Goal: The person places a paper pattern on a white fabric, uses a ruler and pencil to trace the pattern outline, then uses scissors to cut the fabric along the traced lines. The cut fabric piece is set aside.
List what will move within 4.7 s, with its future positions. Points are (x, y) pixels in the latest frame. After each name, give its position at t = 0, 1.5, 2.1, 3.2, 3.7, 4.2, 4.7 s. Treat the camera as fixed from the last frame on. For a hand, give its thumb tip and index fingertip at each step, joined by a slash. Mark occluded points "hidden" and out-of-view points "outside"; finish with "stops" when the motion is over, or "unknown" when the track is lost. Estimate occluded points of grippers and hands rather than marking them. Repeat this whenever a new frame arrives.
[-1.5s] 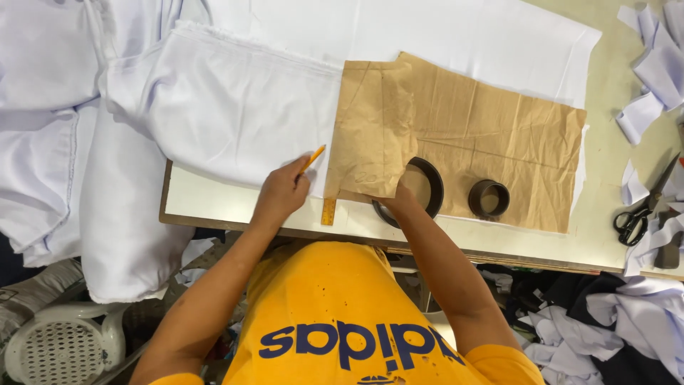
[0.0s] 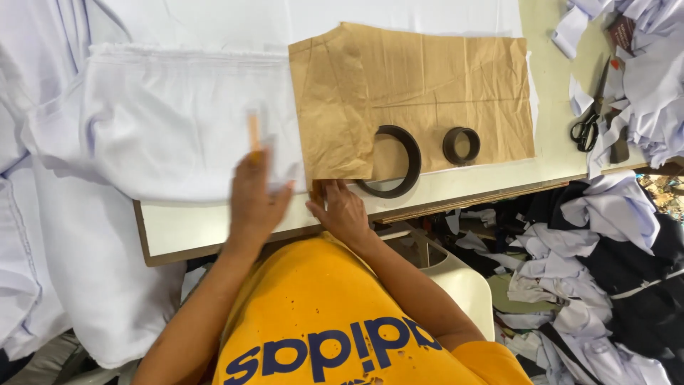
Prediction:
brown paper pattern: (401, 102) (401, 102) (401, 102) (401, 102) (388, 92) (393, 86) (415, 82)
orange ruler: (317, 190) (332, 105) (324, 107) (357, 114) (358, 144) (354, 143) (355, 199)
orange pencil: (254, 134) (326, 144) (305, 140) (343, 151) (254, 143) (247, 135) (351, 105)
large dark ring weight: (386, 161) (386, 161) (402, 149) (428, 127) (435, 131) stops
left hand: (293, 178)/(270, 144) (340, 157)/(336, 159) (320, 158)/(313, 158) (361, 171)/(350, 165) (292, 161)/(273, 159) (273, 153)/(267, 157) (359, 136)/(358, 128)
right hand: (306, 205)/(324, 183) (395, 163)/(394, 145) (419, 123)/(414, 112) (424, 119)/(427, 101) (358, 164)/(352, 123) (355, 165)/(348, 123) (364, 164)/(349, 124)

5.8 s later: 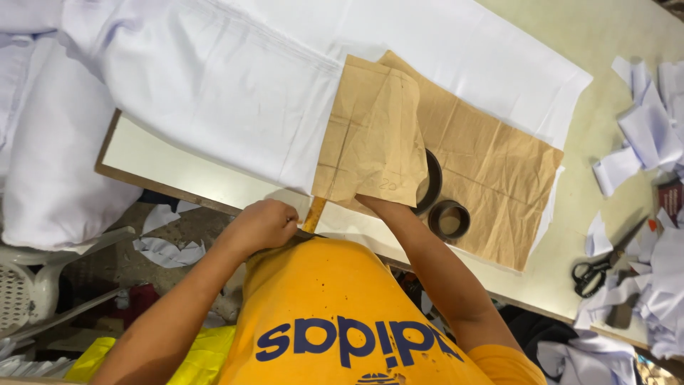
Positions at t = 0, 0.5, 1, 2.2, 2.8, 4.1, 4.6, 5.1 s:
brown paper pattern: (427, 144) (430, 147) (384, 158) (384, 158) (384, 158) (388, 147) (388, 140) (390, 139)
orange ruler: (314, 214) (324, 191) (335, 166) (291, 123) (283, 146) (266, 139) (284, 145) (300, 150)
orange pencil: (299, 222) (386, 153) (175, 154) (264, 204) (271, 177) (272, 166) (294, 191) (295, 175)
left hand: (297, 218)/(295, 218) (384, 181)/(376, 171) (206, 178)/(203, 163) (284, 221)/(282, 209) (297, 187)/(290, 192) (291, 192)/(293, 171) (295, 206)/(290, 191) (297, 189)/(291, 176)
right hand: (356, 203)/(362, 166) (334, 188)/(341, 148) (344, 170)/(338, 148) (303, 124)/(296, 111) (325, 163)/(312, 156) (314, 188)/(309, 160) (319, 171)/(323, 165) (322, 169)/(324, 166)

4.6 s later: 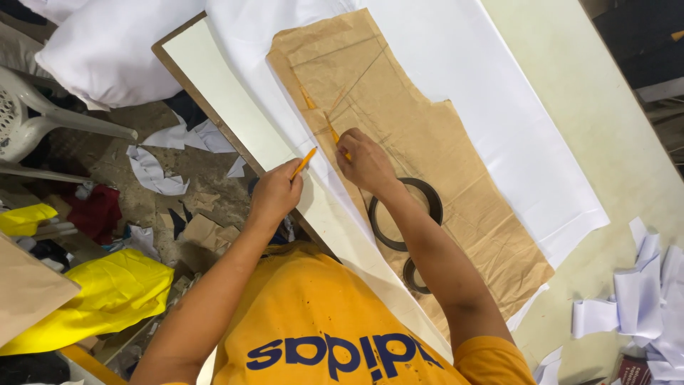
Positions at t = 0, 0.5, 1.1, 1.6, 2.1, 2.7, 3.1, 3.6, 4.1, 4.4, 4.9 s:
orange ruler: (321, 118) (331, 131) (317, 118) (316, 116) (313, 117) (312, 115) (313, 115) (312, 111) (466, 281) (472, 247) (550, 319)
orange pencil: (305, 161) (315, 146) (309, 149) (305, 151) (302, 154) (312, 168) (319, 177) (295, 115) (356, 157) (399, 259) (506, 353)
left hand: (298, 174)/(301, 160) (310, 158)/(311, 146) (305, 159)/(309, 145) (304, 157)/(308, 145) (302, 157)/(304, 145) (326, 176)/(325, 166) (311, 192)/(313, 180) (287, 129)/(293, 106) (355, 168)/(368, 162) (403, 273)/(420, 256) (429, 254)/(431, 237)
right hand: (336, 157)/(342, 154) (340, 157)/(343, 156) (348, 158)/(337, 142) (346, 157)/(335, 135) (346, 157)/(331, 138) (353, 164)/(335, 144) (351, 165)/(336, 143) (353, 161)/(353, 155) (415, 309)/(418, 303) (421, 294)/(423, 290) (528, 363)/(539, 357)

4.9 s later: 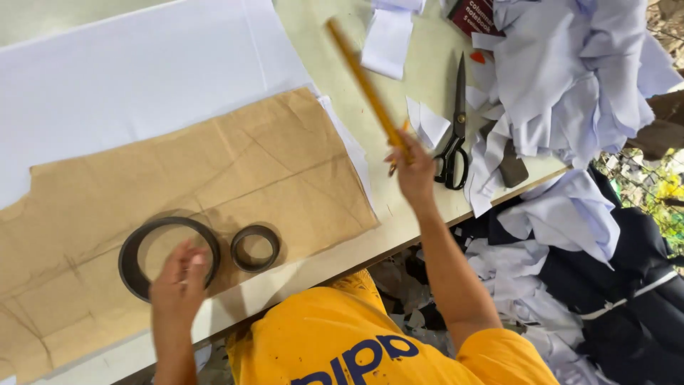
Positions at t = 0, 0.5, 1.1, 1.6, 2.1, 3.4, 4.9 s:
brown paper pattern: (150, 219) (150, 219) (150, 219) (150, 219) (150, 219) outside (3, 248)
orange ruler: (370, 91) (385, 78) stops
orange pencil: (399, 148) (411, 117) stops
large dark ring weight: (169, 260) (171, 262) (165, 235) outside outside stops
small dark ring weight: (255, 247) (255, 247) (323, 170) (356, 93) stops
left hand: (200, 260)/(194, 240) (137, 271)/(112, 264) (124, 234)/(104, 234) (254, 3)/(242, 1) (286, 88)/(283, 70) (141, 187)/(96, 163) (94, 261)/(103, 229)
right hand: (393, 151)/(394, 133) (288, 222)/(287, 199) (338, 167)/(339, 158) (373, 97)/(381, 97) (374, 99)/(381, 97) (244, 251)/(237, 239) (152, 252)/(140, 230)

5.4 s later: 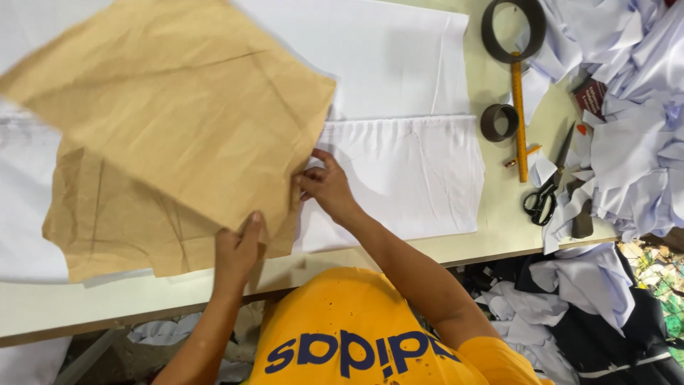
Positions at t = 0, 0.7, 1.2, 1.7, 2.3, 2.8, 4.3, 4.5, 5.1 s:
brown paper pattern: (187, 139) (350, 39) (386, 35) (457, 18) (476, 102) stops
black tailor scissors: (553, 180) (553, 180) (553, 180) (553, 180) (554, 175) (554, 174) (483, 269) (483, 270) (481, 252)
left hand: (257, 223)/(264, 235) (305, 231)/(307, 211) (292, 233)/(295, 219) (327, 248)/(323, 236) (406, 239)/(397, 226) (416, 240)/(410, 228) (429, 221)/(428, 212) stops
right hand: (297, 177)/(314, 152) (440, 61)/(448, 53) (447, 69)/(456, 62) (495, 45)/(511, 28) (539, 195)/(558, 182) (539, 199)/(565, 182) (497, 296)/(487, 286) (492, 297)/(487, 291) (495, 277)/(488, 268)

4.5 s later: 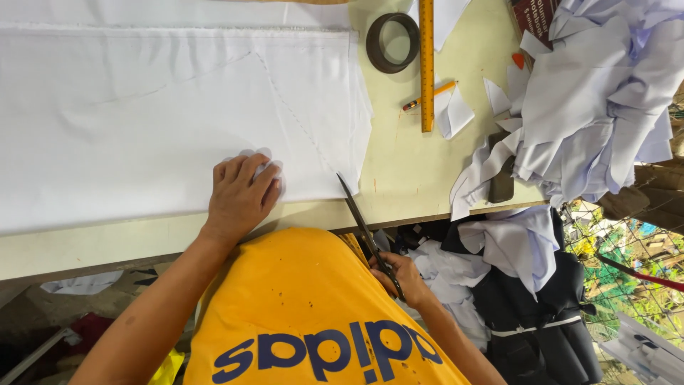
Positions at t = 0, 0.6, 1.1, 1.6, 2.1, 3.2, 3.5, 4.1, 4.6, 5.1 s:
black tailor scissors: (370, 237) (366, 217) (358, 203) (349, 188) (336, 170) (312, 136) (310, 132) (345, 111) (338, 43) (334, 32)
left hand: (278, 181)/(277, 168) (277, 180)/(275, 167) (277, 181)/(276, 169) (276, 181)/(275, 169) (274, 180)/(274, 169) (272, 183)/(274, 173) (271, 183)/(273, 173) (275, 122)/(274, 105) (274, 124)/(273, 105) (264, 117)/(262, 102)
right hand: (365, 272)/(366, 263) (365, 251)/(366, 238) (358, 238)/(360, 225) (347, 222)/(352, 212) (333, 207)/(340, 196) (303, 171)/(311, 170) (302, 166)/(310, 169) (354, 138)/(355, 144) (363, 62)/(361, 42) (359, 40)/(359, 24)

